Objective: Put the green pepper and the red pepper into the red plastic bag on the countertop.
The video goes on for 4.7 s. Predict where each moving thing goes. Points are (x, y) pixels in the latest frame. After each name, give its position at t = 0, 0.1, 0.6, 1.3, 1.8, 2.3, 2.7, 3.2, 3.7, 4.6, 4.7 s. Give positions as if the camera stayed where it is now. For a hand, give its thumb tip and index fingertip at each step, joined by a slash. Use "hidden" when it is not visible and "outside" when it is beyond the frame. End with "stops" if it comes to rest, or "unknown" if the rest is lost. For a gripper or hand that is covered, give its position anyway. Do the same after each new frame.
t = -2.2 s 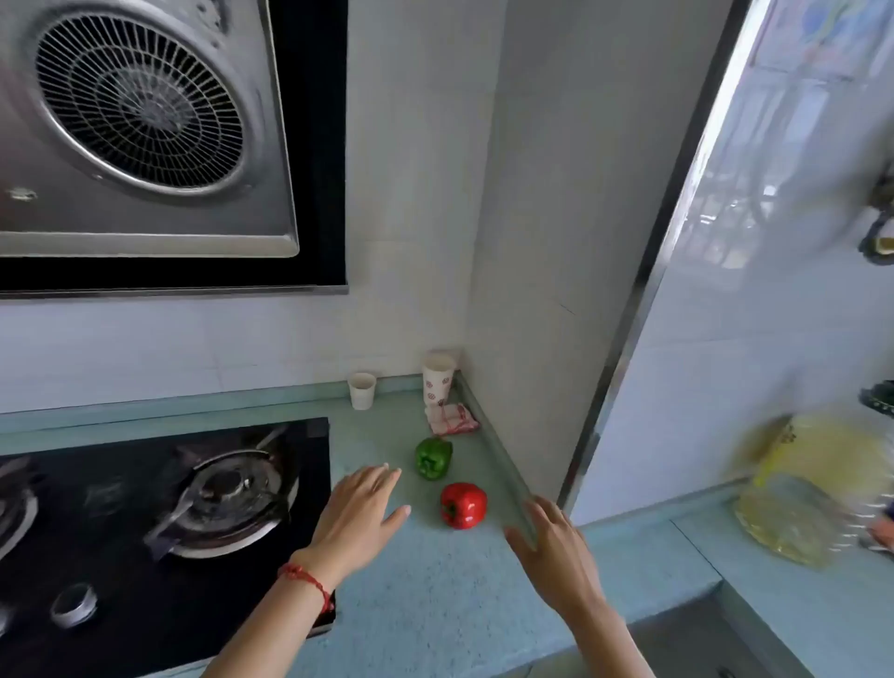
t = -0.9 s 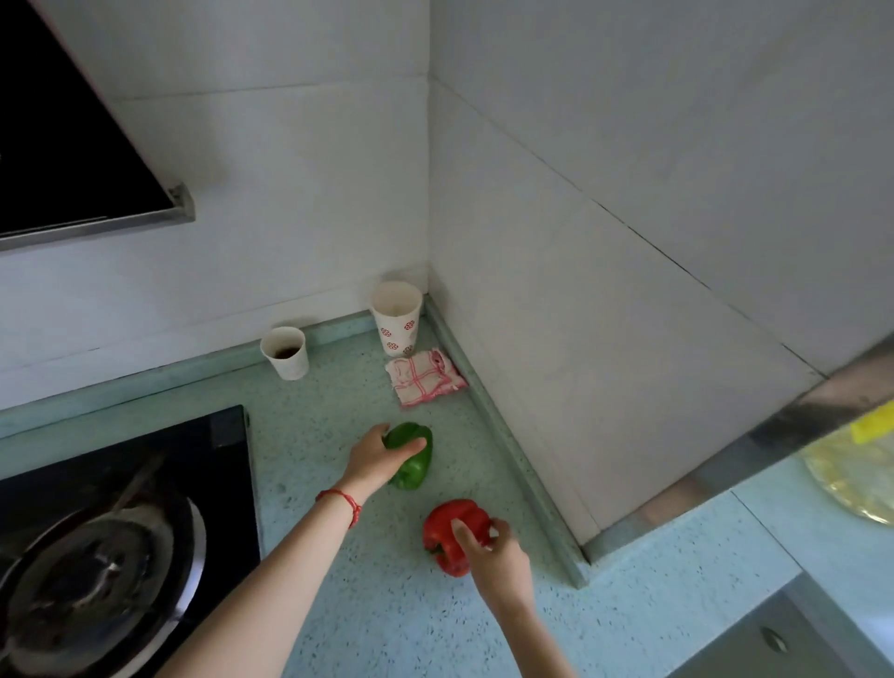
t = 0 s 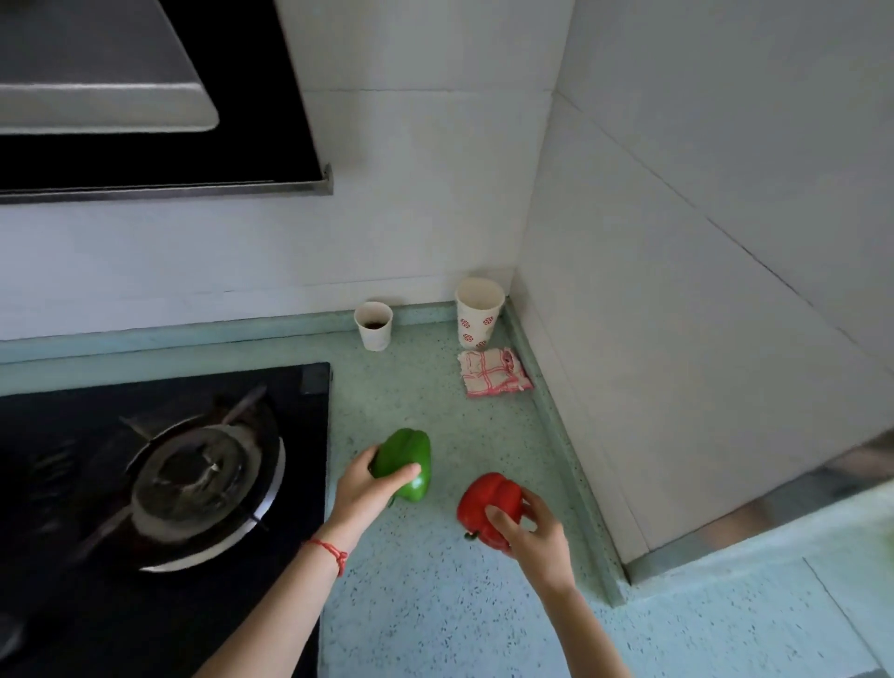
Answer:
green bell pepper: (404, 463) (386, 481) outside hidden hidden hidden hidden hidden hidden outside outside
red bell pepper: (490, 509) (480, 511) (365, 592) outside outside hidden hidden hidden hidden outside outside
left hand: (423, 465)/(406, 450) (403, 485)/(386, 466) outside unknown
right hand: (480, 510)/(510, 488) (471, 515)/(496, 486) (359, 617)/(367, 550) outside unknown

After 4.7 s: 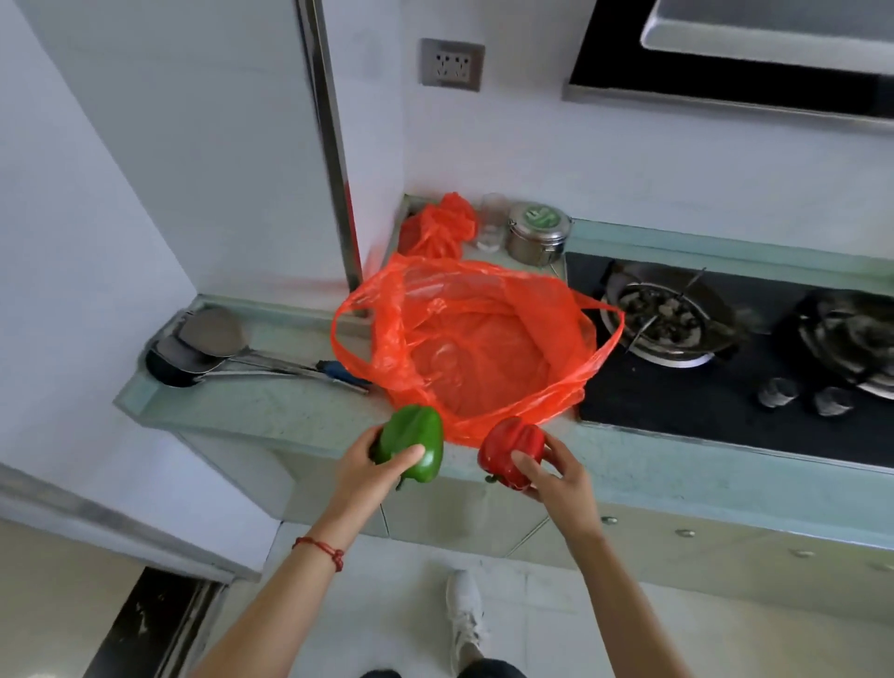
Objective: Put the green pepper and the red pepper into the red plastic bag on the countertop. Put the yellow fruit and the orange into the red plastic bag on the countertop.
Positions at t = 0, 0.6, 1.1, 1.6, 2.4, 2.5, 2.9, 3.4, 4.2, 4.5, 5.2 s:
green bell pepper: (412, 442) (448, 321) (451, 308) (452, 311) (453, 309) (453, 309) (453, 309) hidden hidden hidden hidden
red bell pepper: (511, 452) (508, 338) (495, 318) (491, 319) (492, 316) (492, 316) (492, 316) (492, 316) hidden hidden hidden
left hand: (425, 449)/(410, 431) (468, 308)/(448, 311) (463, 297)/(450, 292) (466, 299)/(450, 291) (491, 314)/(479, 298) (505, 324)/(496, 310) (606, 384)/(603, 362) (803, 597)/(810, 553) outside outside outside
right hand: (511, 456)/(526, 431) (508, 321)/(523, 314) (493, 299)/(513, 298) (493, 295)/(513, 299) (529, 325)/(553, 314) (546, 341)/(572, 329) (652, 425)/(692, 422) outside outside outside outside

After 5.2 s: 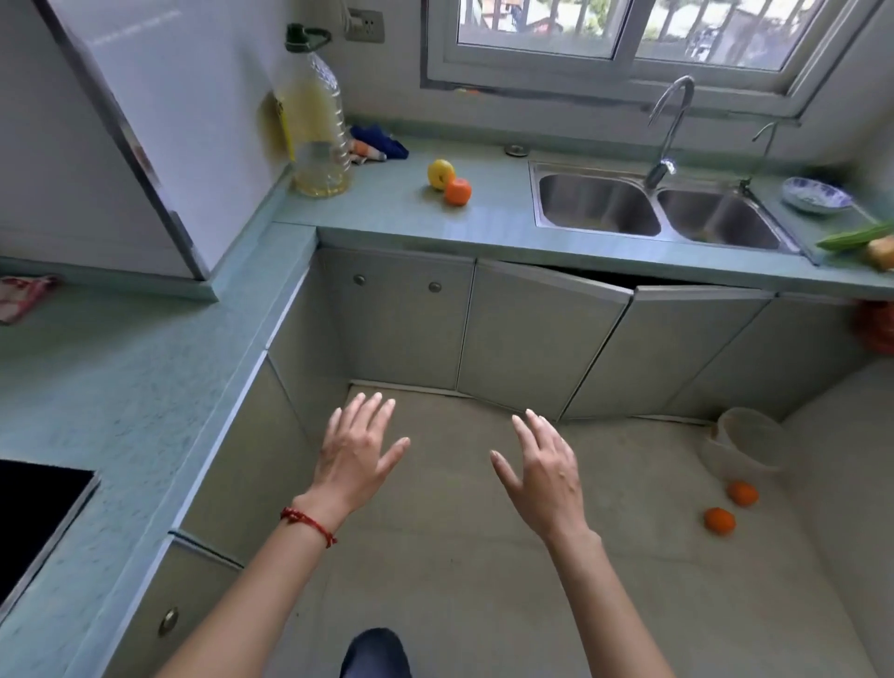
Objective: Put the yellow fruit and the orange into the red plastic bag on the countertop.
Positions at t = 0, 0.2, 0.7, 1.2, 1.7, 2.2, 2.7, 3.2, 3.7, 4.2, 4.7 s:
round yellow fruit: (441, 173) (441, 173) (441, 173) (441, 173) (441, 173) (442, 173) (433, 171) (413, 166) (379, 182) (309, 245) (299, 352)
orange: (457, 192) (457, 192) (457, 192) (457, 192) (457, 192) (457, 190) (458, 185) (449, 178) (416, 187) (335, 223) (273, 317)
left hand: (406, 436)/(387, 408) (419, 364)/(401, 348) (425, 229)/(412, 219) (447, 176)/(430, 169) (440, 169)/(424, 163) (446, 175)/(438, 165) (436, 170)/(429, 167) (418, 158)/(405, 169) (383, 172)/(363, 190) (313, 232)/(289, 260) (301, 336)/(284, 372)
right hand: (495, 453)/(514, 434) (493, 377)/(511, 365) (481, 250)/(498, 234) (480, 192)/(490, 181) (464, 180)/(479, 178) (446, 189)/(466, 184) (449, 180)/(467, 179) (444, 175)/(453, 172) (415, 185)/(412, 180) (337, 219)/(324, 217) (282, 309)/(250, 312)

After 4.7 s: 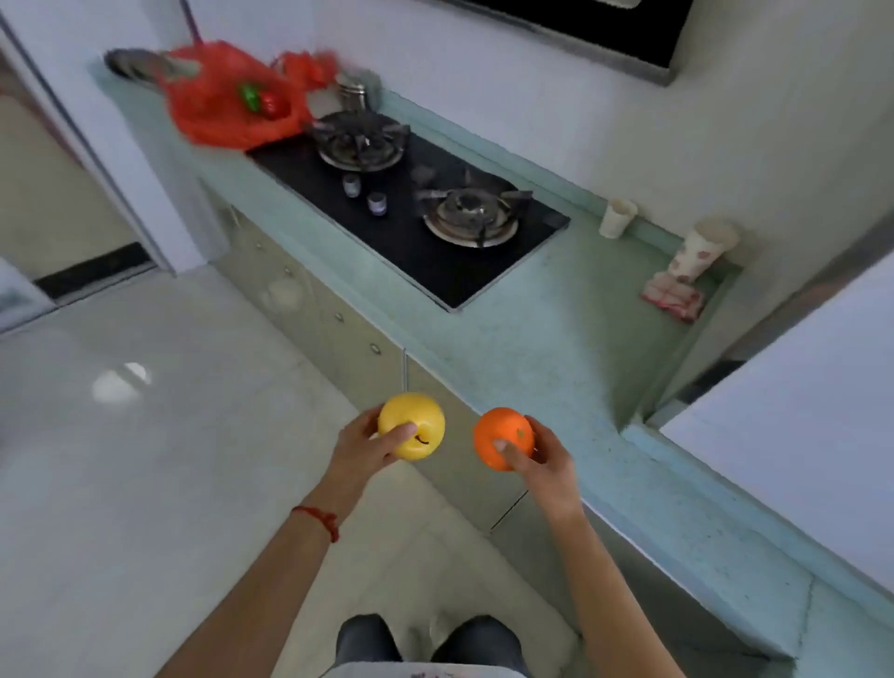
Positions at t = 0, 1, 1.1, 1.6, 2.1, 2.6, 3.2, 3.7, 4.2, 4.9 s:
round yellow fruit: (412, 425) (188, 439) (152, 417) (31, 304) (18, 193) (24, 141) (78, 94) (128, 68) (207, 72) (239, 78)
orange: (503, 438) (287, 387) (255, 368) (147, 281) (111, 191) (105, 152) (148, 128) (191, 107) (246, 100) (274, 113)
left hand: (417, 426)/(404, 406) (186, 433)/(173, 436) (153, 412)/(140, 414) (27, 300)/(32, 310) (19, 193)/(15, 201) (30, 144)/(29, 151) (84, 97)/(106, 116) (135, 72)/(158, 92) (219, 85)/(222, 87) (254, 96)/(255, 99)
right hand: (496, 442)/(518, 415) (272, 397)/(285, 367) (240, 374)/(257, 349) (125, 279)/(152, 267) (90, 185)/(113, 181) (84, 146)/(110, 146) (135, 121)/(164, 123) (180, 100)/(205, 103) (235, 90)/(263, 100) (263, 103)/(292, 112)

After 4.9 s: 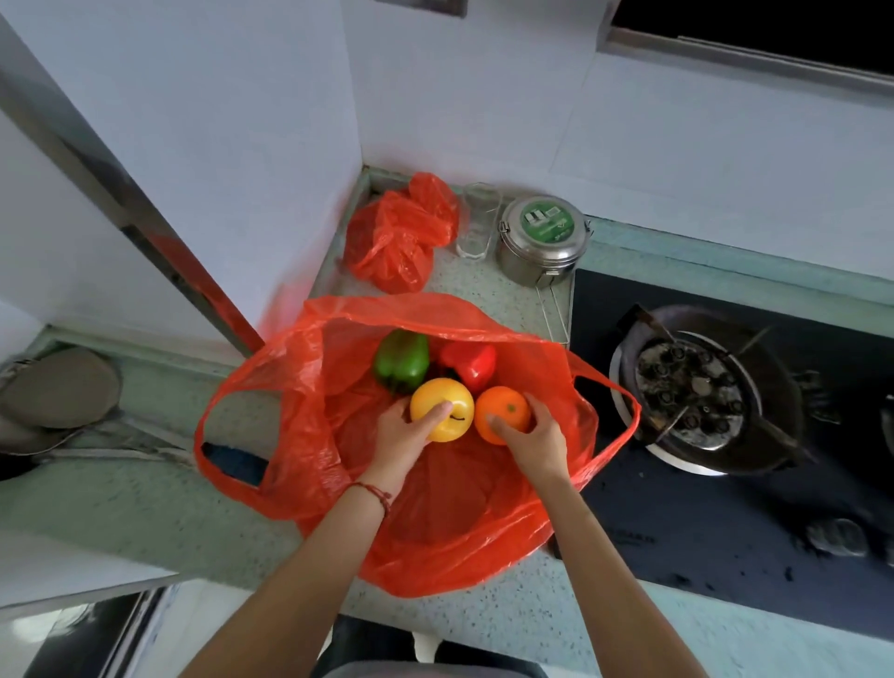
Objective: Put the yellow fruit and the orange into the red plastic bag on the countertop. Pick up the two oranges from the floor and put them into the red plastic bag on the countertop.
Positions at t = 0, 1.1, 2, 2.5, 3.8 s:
round yellow fruit: (441, 408) (435, 444) (463, 504) hidden hidden
left hand: (450, 403)/(439, 398) (453, 458)/(428, 420) outside outside unknown
right hand: (488, 415)/(525, 387) (517, 462)/(552, 435) outside outside unknown

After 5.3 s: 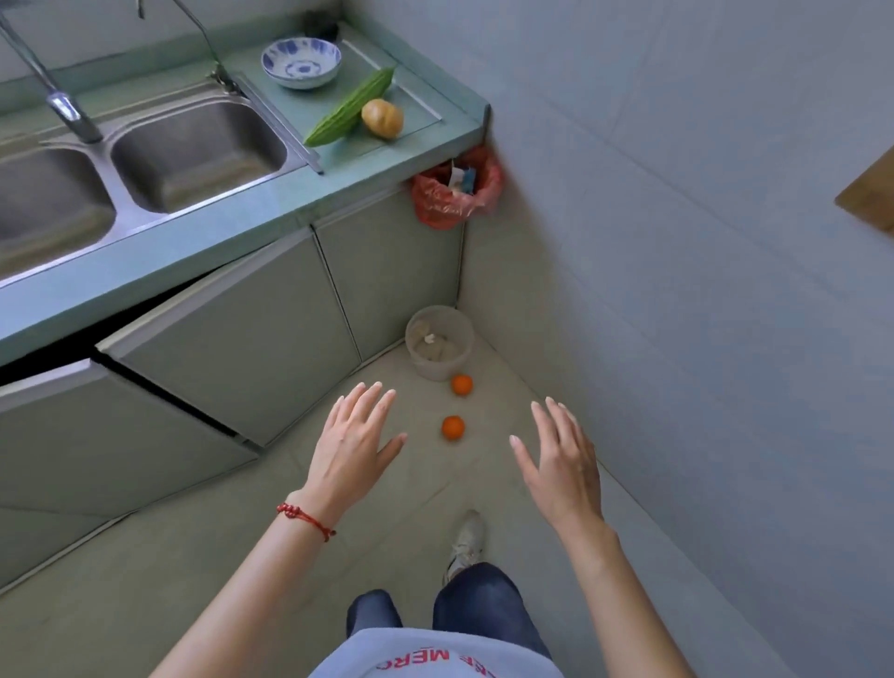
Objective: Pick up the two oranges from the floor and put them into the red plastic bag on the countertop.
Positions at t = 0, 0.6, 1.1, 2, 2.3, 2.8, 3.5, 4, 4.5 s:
orange: (461, 384) (461, 384) (461, 384) (461, 383) (462, 384) (453, 396) (419, 377) (372, 306) (331, 314)
orange: (453, 428) (453, 428) (453, 428) (451, 425) (480, 425) (488, 417) (491, 384) (457, 302) (411, 264)
left hand: (407, 420)/(386, 405) (438, 356)/(422, 348) (442, 381)/(435, 370) (462, 385)/(450, 375) (467, 379)/(454, 377) (457, 390)/(447, 390) (425, 366)/(410, 370) (379, 299)/(360, 292) (343, 304)/(306, 306)
right hand: (515, 438)/(533, 415) (504, 364)/(515, 356) (482, 397)/(491, 385) (446, 425)/(454, 409) (473, 426)/(484, 411) (483, 414)/(495, 404) (481, 381)/(498, 365) (445, 300)/(466, 279) (405, 270)/(405, 240)

